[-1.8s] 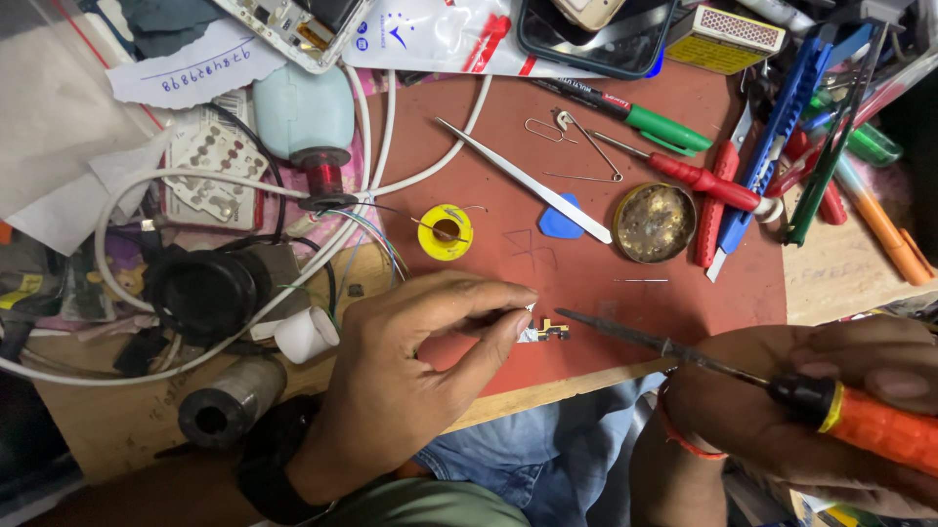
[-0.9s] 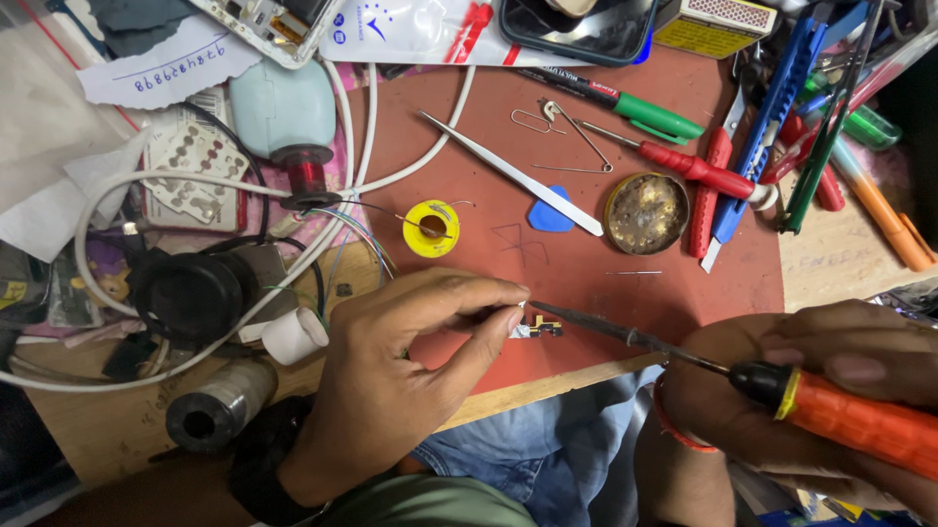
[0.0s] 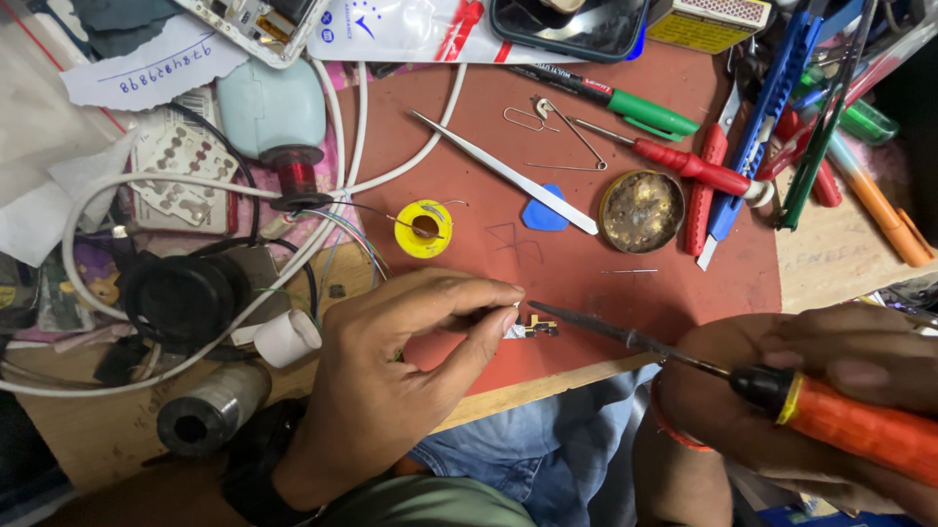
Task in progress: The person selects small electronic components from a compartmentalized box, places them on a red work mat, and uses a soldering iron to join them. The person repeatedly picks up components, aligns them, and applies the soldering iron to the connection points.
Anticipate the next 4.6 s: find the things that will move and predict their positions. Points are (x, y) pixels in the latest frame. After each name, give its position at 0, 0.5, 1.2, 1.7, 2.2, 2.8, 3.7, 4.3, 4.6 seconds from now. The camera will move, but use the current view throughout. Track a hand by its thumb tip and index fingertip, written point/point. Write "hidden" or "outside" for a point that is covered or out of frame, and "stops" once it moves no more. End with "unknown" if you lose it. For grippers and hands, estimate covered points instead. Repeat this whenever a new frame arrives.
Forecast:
soldering iron with orange handle: (762, 386) (751, 386) (750, 390) (743, 392) (741, 393) stops
right hand: (827, 452)/(822, 385) (878, 451)/(858, 407) (826, 431)/(862, 425) (804, 439)/(840, 389) (783, 429)/(818, 370) (799, 429)/(835, 374) (781, 404)/(849, 362) (794, 412)/(868, 398) (799, 423)/(855, 403)

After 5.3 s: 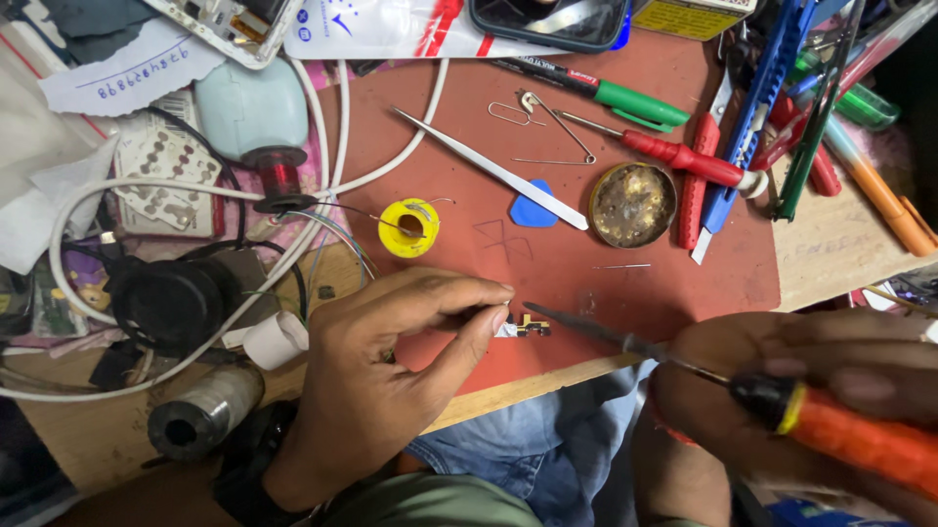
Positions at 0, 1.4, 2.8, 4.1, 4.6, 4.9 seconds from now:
tiny silver USB connector: (507, 303) (423, 295) (562, 371) (569, 385) (563, 386) (560, 386)
left hand: (492, 316)/(498, 289) (512, 505)/(521, 499) outside outside/(546, 526) stops

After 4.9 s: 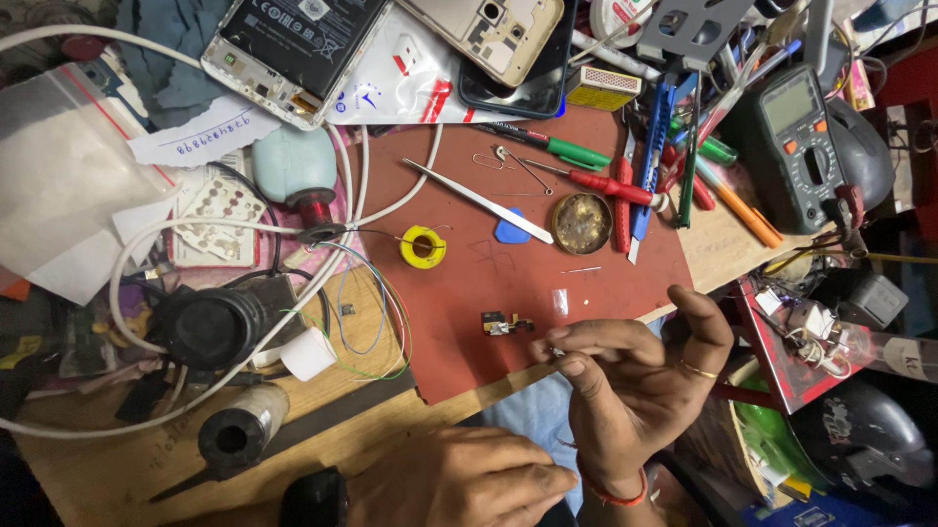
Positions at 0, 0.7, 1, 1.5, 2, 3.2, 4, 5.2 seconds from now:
tiny silver USB connector: (557, 351) (548, 361) (546, 364) (553, 358) hidden (507, 261) stops
small black and gold circuit board: (506, 324) (506, 324) (506, 324) (506, 324) (506, 324) (506, 324) (528, 343) (516, 330)
left hand: (540, 509)/(558, 483) (543, 503)/(560, 479) (540, 505)/(560, 480) (541, 503)/(558, 480) (548, 492)/(567, 473) (529, 426)/(536, 397) (510, 358)/(508, 336) (498, 352)/(501, 318)
right hand: (570, 348)/(677, 289) (565, 352)/(669, 295) (557, 356)/(666, 301) (563, 348)/(668, 294) (505, 269)/(518, 223) (575, 424)/(588, 409) (603, 382)/(619, 364) (585, 269)/(592, 221)

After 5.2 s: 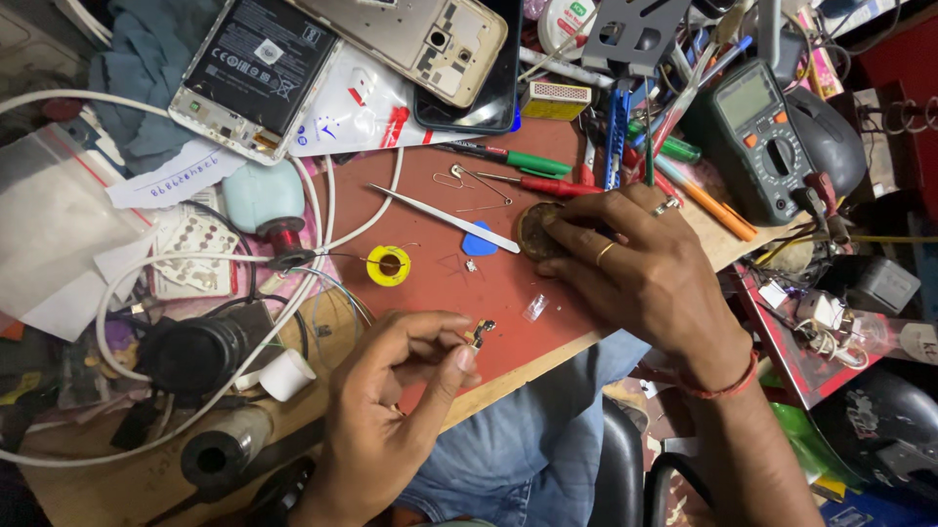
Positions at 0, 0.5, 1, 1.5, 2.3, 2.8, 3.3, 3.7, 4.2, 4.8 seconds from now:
small black and gold circuit board: (479, 335) (502, 359) (505, 365) (506, 366) (514, 373) (506, 365) (505, 366) (504, 363) (497, 364) (488, 353)
left hand: (465, 358)/(466, 324) (486, 390)/(487, 362) (492, 397)/(491, 364) (493, 398)/(492, 365) (494, 406)/(497, 371) (489, 399)/(490, 368) (492, 398)/(489, 368) (493, 397)/(490, 364) (483, 398)/(481, 369) (477, 385)/(468, 355)
right hand: (550, 270)/(549, 222) (579, 347)/(590, 298) (521, 372)/(524, 368) (524, 374)/(529, 366) (535, 395)/(524, 380) (579, 328)/(591, 308) (548, 270)/(553, 228) (539, 371)/(553, 344) (557, 376)/(567, 374) (510, 352)/(509, 325)

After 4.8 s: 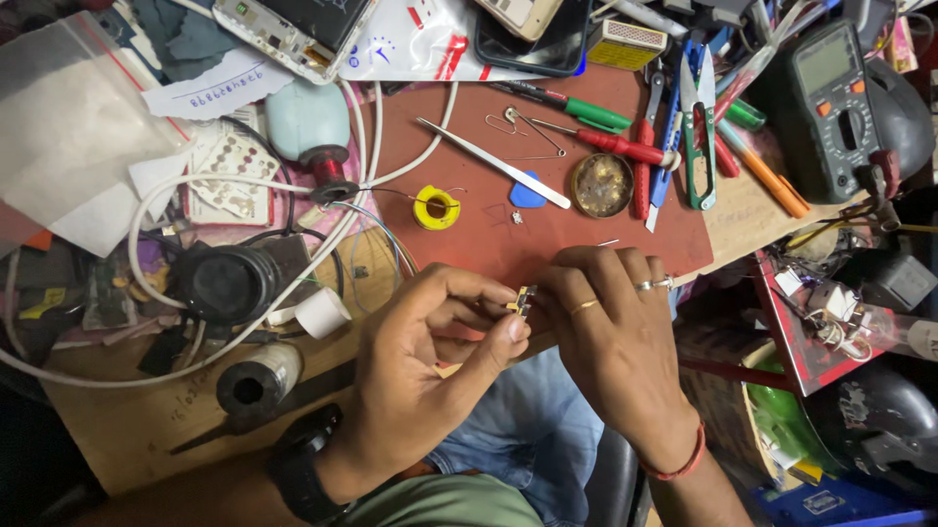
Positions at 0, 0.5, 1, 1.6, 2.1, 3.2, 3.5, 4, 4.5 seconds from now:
small black and gold circuit board: (520, 303) (538, 321) (541, 320) (547, 324) (550, 330) stops
left hand: (515, 331)/(505, 301) (529, 345)/(526, 318) (528, 340)/(527, 314) (527, 337)/(536, 310) (529, 341)/(542, 315) (531, 343)/(540, 315) (533, 346)/(540, 319) (535, 348)/(542, 319) (536, 354)/(546, 322)
right hand: (541, 305)/(546, 276) (576, 325)/(582, 313) (578, 327)/(609, 309) (569, 333)/(628, 287) (566, 338)/(623, 268) (562, 340)/(618, 275) (565, 338)/(633, 283) (560, 336)/(629, 273) (562, 339)/(625, 273)

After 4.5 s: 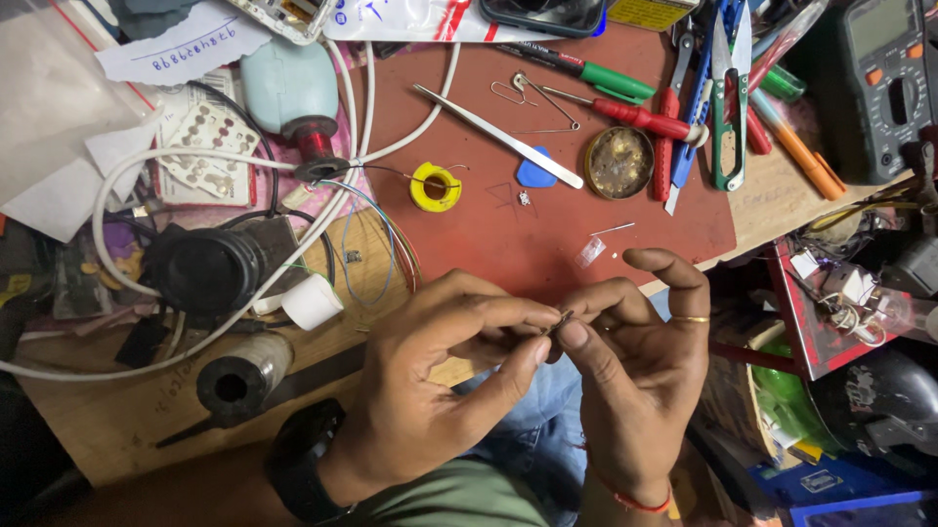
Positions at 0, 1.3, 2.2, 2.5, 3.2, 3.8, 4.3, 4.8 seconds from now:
small black and gold circuit board: (557, 324) (560, 334) stops
left hand: (538, 346)/(549, 312) (540, 354)/(554, 324) (543, 360)/(558, 328) stops
right hand: (567, 328)/(637, 257) (575, 337)/(643, 263) (575, 342)/(656, 276) (575, 341)/(658, 274) (588, 349)/(614, 327) (580, 345)/(626, 309) (579, 345)/(617, 316) (585, 343)/(598, 333)

